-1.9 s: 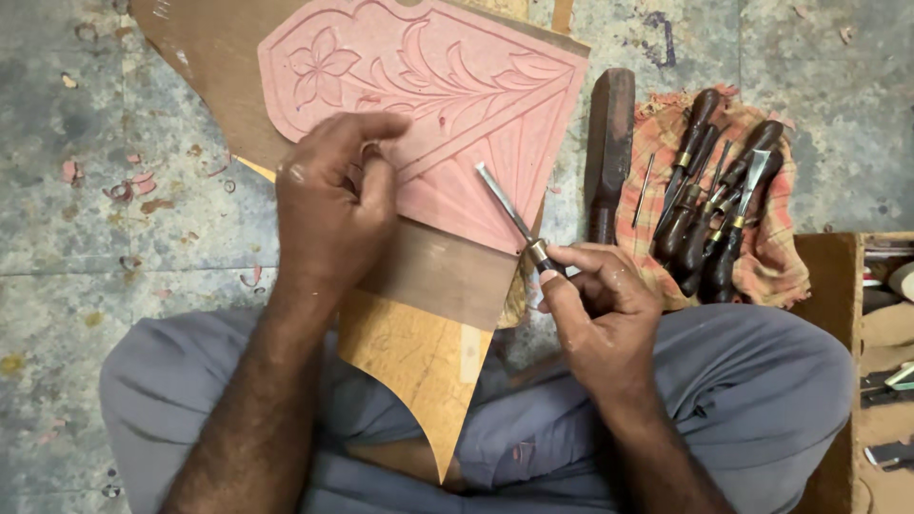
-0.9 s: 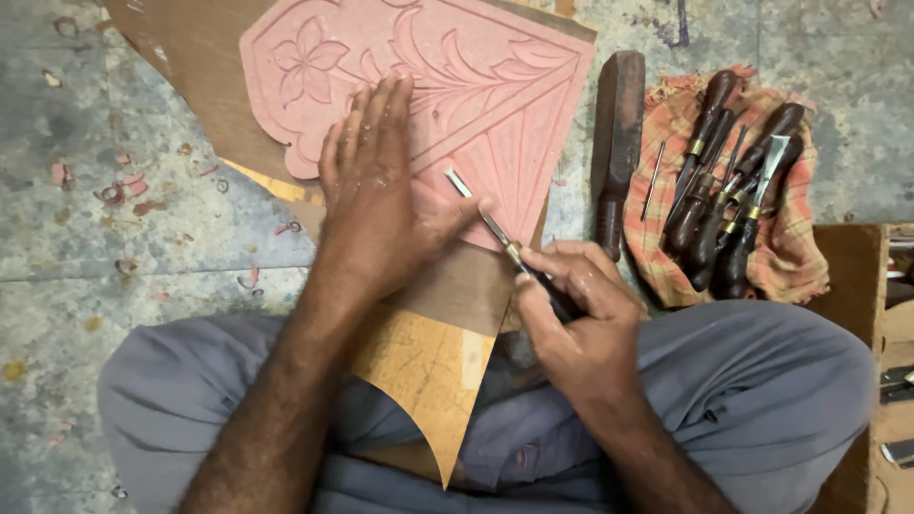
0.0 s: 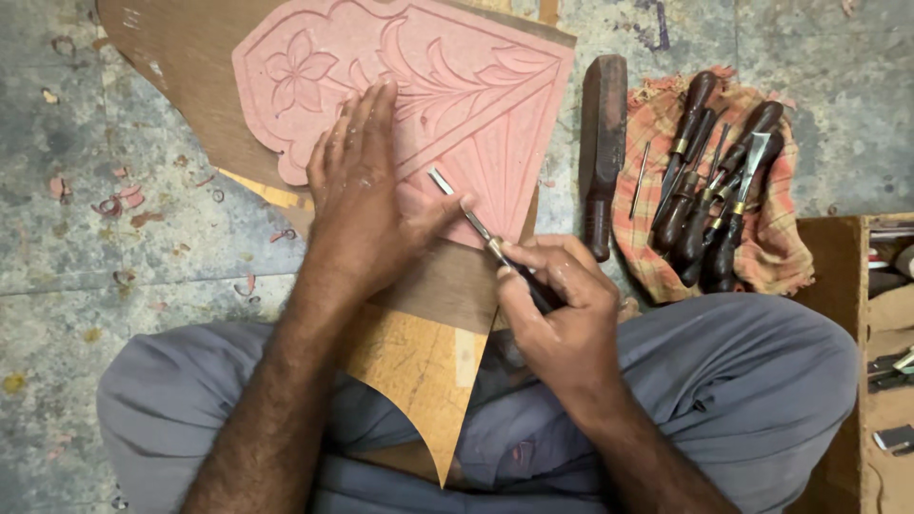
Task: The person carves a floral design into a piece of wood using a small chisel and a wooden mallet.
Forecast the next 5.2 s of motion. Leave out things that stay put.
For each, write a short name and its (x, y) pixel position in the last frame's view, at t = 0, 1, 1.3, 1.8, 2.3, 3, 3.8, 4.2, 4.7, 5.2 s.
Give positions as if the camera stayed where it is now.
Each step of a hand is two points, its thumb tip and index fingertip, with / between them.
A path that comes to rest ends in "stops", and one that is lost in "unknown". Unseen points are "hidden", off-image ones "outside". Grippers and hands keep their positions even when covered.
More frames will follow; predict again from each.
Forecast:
small chisel with dark handle and brass ferrule: (496, 247) (510, 246) (502, 238) (504, 239) (503, 235) (549, 213) (515, 244) (514, 240) (564, 206) (525, 247)
left hand: (474, 208)/(383, 84) (478, 206)/(380, 76) (477, 199)/(384, 74) (476, 198)/(383, 73) (471, 196)/(377, 75) (406, 133)/(391, 79) (482, 204)/(388, 63) (478, 205)/(388, 66) (445, 188)/(457, 164) (496, 196)/(409, 43)
right hand: (510, 275)/(510, 251) (526, 268)/(523, 246) (519, 265)/(514, 242) (520, 263)/(517, 241) (522, 259)/(518, 238) (565, 236)/(565, 215) (538, 265)/(533, 243) (535, 261)/(529, 240) (580, 228)/(579, 207) (539, 272)/(543, 248)

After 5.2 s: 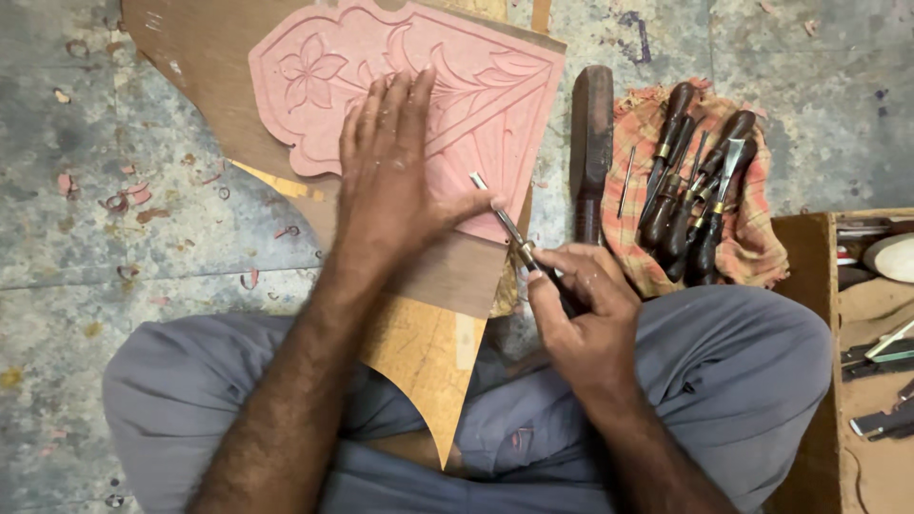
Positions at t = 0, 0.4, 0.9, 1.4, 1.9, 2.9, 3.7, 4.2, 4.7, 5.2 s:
small chisel with dark handle and brass ferrule: (524, 253) (525, 259) (518, 251) (511, 238) (503, 229) (503, 235) (555, 206) (545, 235) (550, 251) (525, 263)
left hand: (496, 206)/(421, 68) (499, 210)/(427, 75) (493, 203)/(428, 82) (485, 191)/(423, 79) (488, 184)/(428, 72) (480, 189)/(429, 72) (452, 182)/(452, 137) (441, 171)/(383, 74) (413, 126)/(403, 92) (504, 217)/(428, 89)
right hand: (537, 276)/(541, 253) (534, 281)/(536, 260) (529, 275)/(532, 251) (523, 261)/(527, 236) (513, 254)/(517, 232) (506, 263)/(513, 236) (567, 225)/(570, 208) (559, 254)/(559, 235) (559, 272)/(564, 250) (536, 285)/(540, 264)

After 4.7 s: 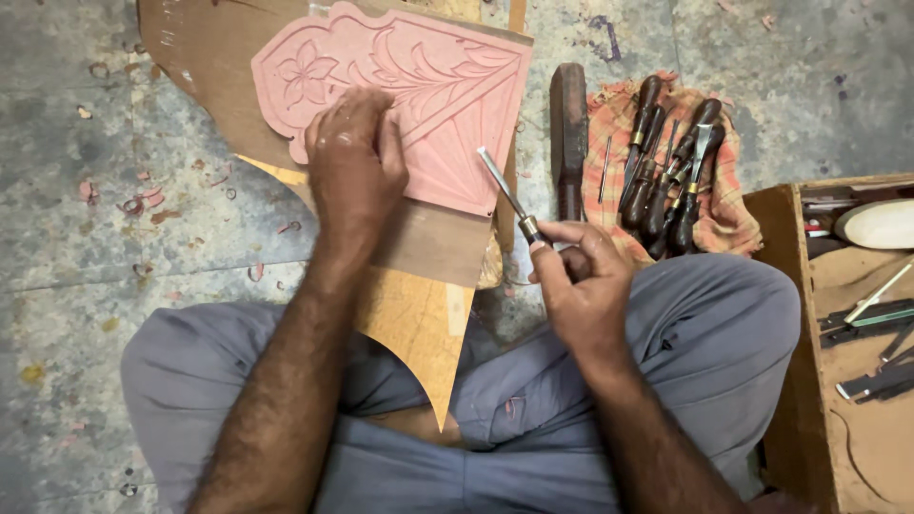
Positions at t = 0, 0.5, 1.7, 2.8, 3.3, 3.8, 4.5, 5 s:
small chisel with dark handle and brass ferrule: (528, 227) (505, 238) (496, 221) (502, 231) (503, 232) (558, 187) (551, 199) (550, 204)
left hand: (397, 121)/(387, 91) (485, 201)/(409, 87) (474, 179)/(407, 88) (476, 194)/(403, 85) (475, 196)/(404, 87) (528, 257)/(499, 162) (490, 227)/(439, 151) (490, 239)/(459, 172)
right hand: (538, 246)/(541, 225) (516, 258)/(518, 238) (507, 238)/(507, 218) (514, 248)/(519, 230) (507, 254)/(512, 231) (571, 202)/(569, 189) (564, 211)/(563, 196) (566, 219)/(566, 202)

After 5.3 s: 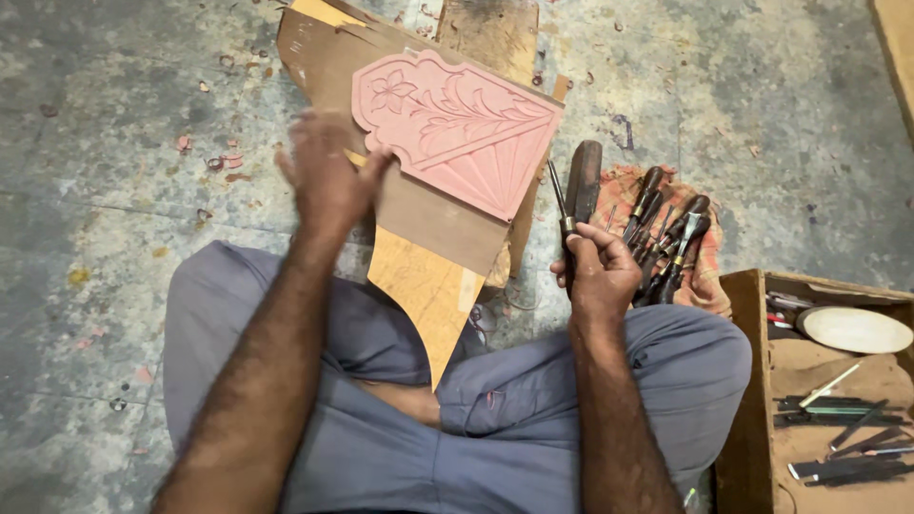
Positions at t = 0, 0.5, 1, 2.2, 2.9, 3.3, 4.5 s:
small chisel with dark handle and brass ferrule: (567, 224) (559, 232) (555, 266) (531, 290) (532, 286) (531, 284) (548, 282)
pink floral carved panel on plywood backing: (456, 133) (456, 142) (454, 155) (474, 152) stops
left hand: (389, 155)/(328, 111) (389, 169)/(356, 145) (375, 187)/(316, 169) (513, 259)/(501, 145) (515, 257)/(500, 147) (513, 254)/(498, 146) (501, 188)/(497, 145)
right hand: (576, 236)/(577, 225) (569, 242)/(569, 234) (562, 282)/(568, 268) (535, 313)/(542, 294) (537, 308)/(543, 287) (535, 305)/(541, 285) (551, 303)/(559, 285)

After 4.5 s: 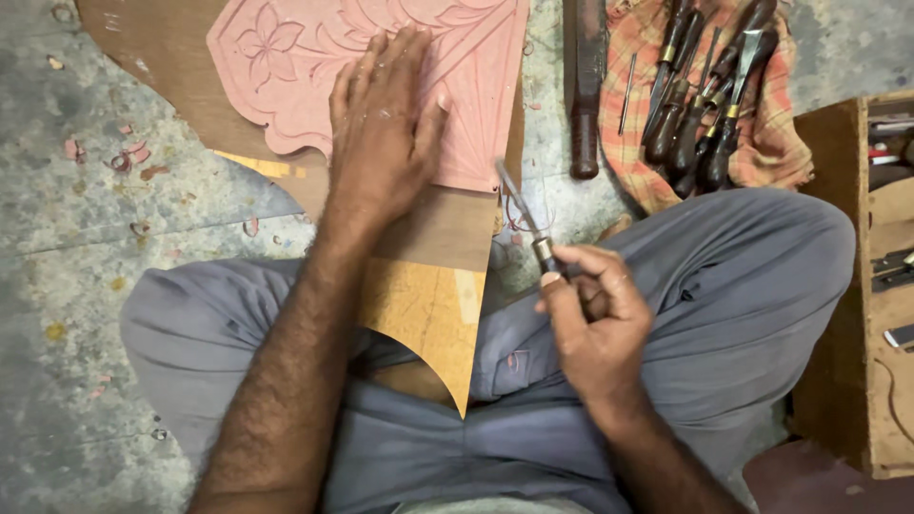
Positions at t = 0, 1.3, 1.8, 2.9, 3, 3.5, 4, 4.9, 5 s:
small chisel with dark handle and brass ferrule: (543, 248) (530, 263) (527, 259) (514, 232) (512, 231) (533, 256) (531, 259) (523, 244) (527, 248)
left hand: (448, 107)/(421, 30) (492, 219)/(427, 41) (492, 218)/(429, 38) (490, 191)/(430, 34) (487, 191)/(426, 32) (452, 117)/(425, 36) (494, 214)/(428, 37) (491, 200)/(434, 35) (492, 201)/(433, 32)
right hand: (553, 278)/(559, 251) (540, 294)/(544, 264) (538, 287)/(540, 259) (520, 263)/(522, 235) (521, 259)/(523, 231) (544, 289)/(549, 261) (541, 288)/(546, 260) (532, 273)/(535, 246) (535, 276)/(537, 249)

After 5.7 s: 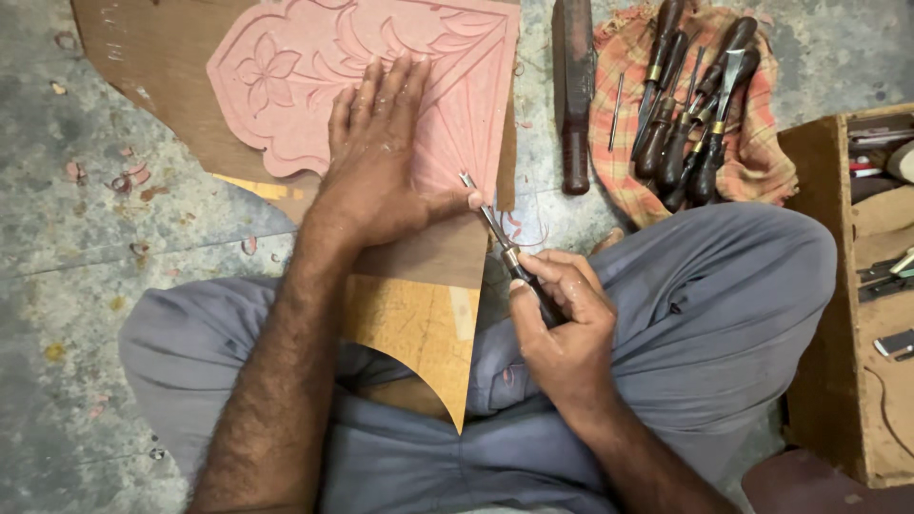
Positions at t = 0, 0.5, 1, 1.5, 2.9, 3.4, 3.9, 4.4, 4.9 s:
small chisel with dark handle and brass ferrule: (511, 257) (508, 250) (496, 227) (520, 261) (506, 248) (525, 224) (503, 251) (497, 238) (494, 234)
left hand: (477, 212)/(420, 61) (475, 203)/(416, 62) (472, 199)/(413, 61) (436, 114)/(415, 47) (480, 201)/(417, 57) (469, 164)/(411, 45) (484, 213)/(409, 54) (481, 195)/(410, 53) (480, 195)/(408, 50)
right hand: (516, 285)/(520, 261) (518, 279)/(519, 255) (506, 251)/(506, 224) (529, 290)/(532, 264) (515, 274)/(516, 249) (535, 254)/(539, 228) (512, 276)/(513, 251) (507, 269)/(510, 244) (502, 263)/(503, 238)

